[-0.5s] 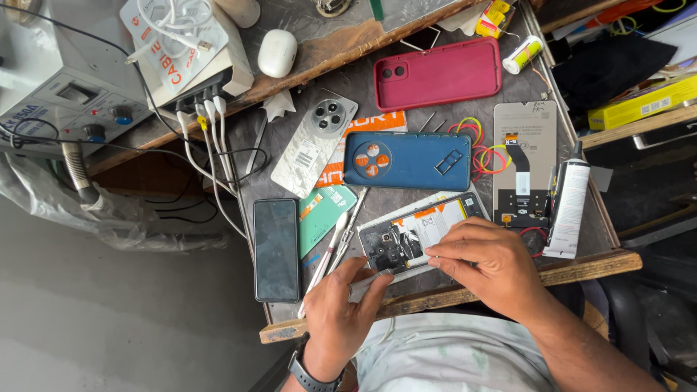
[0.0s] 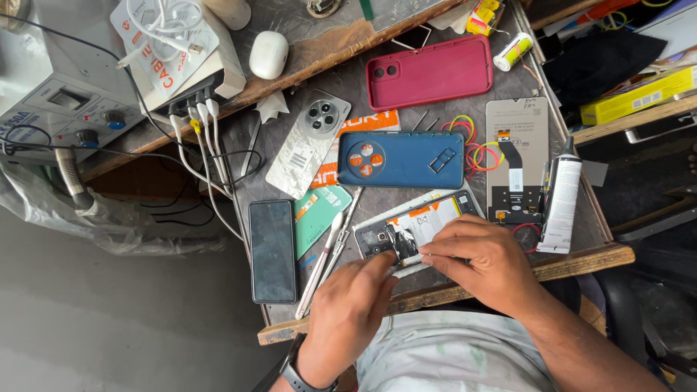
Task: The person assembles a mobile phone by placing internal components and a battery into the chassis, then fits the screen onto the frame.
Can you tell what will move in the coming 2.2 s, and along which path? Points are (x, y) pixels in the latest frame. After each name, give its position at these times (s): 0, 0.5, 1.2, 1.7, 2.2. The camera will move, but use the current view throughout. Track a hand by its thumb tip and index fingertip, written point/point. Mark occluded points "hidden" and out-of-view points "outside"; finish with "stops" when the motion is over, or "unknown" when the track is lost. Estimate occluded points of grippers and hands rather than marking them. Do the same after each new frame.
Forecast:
black motherboard cover with foil: (389, 240) (386, 245) (380, 248) (381, 260) (389, 254)
left hand: (395, 278)/(381, 254) (400, 282)/(418, 252) (395, 289)/(417, 257) (404, 287)/(413, 254) (408, 286)/(423, 254)
right hand: (426, 262)/(424, 252) (472, 257)/(466, 248) (518, 322)/(512, 309) (518, 306)/(510, 294) (541, 191)/(535, 174)

